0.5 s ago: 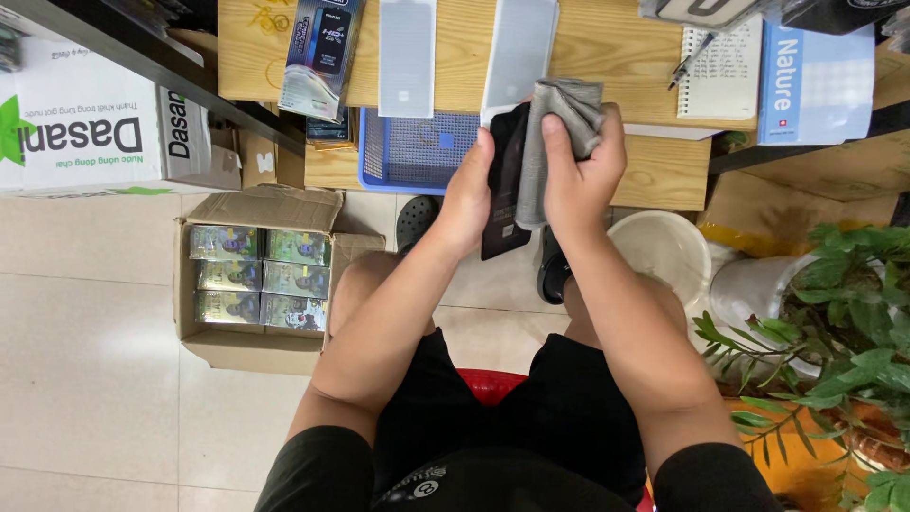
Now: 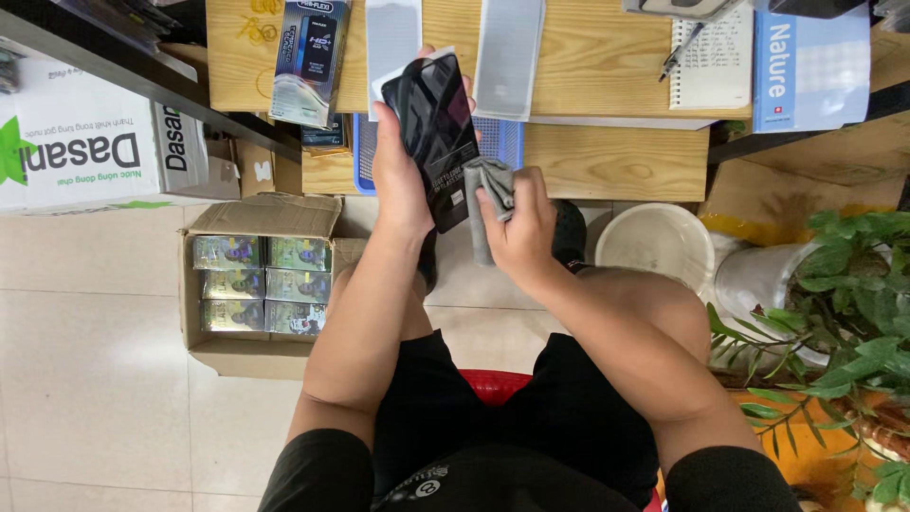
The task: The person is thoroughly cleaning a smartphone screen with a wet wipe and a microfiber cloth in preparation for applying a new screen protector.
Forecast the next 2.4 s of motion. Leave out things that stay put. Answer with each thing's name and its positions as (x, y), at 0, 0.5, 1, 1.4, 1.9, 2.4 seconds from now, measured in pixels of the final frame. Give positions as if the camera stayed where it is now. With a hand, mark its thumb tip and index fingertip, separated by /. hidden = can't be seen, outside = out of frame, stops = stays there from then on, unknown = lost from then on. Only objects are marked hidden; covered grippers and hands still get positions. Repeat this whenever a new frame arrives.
black glossy screen protector with white backing: (434, 138) (495, 182) (481, 183) (492, 195) (482, 200) (433, 139)
gray microfiber cloth: (486, 199) (538, 122) (502, 142) (516, 138) (490, 162) (435, 242)
left hand: (377, 107)/(430, 55) (476, 131)/(511, 104) (464, 120)/(497, 109) (484, 143)/(504, 122) (463, 137)/(498, 124) (381, 106)/(454, 82)
right hand: (484, 192)/(507, 187) (537, 107)/(553, 114) (498, 137)/(516, 137) (511, 134)/(526, 129) (481, 154)/(497, 149) (439, 211)/(441, 221)

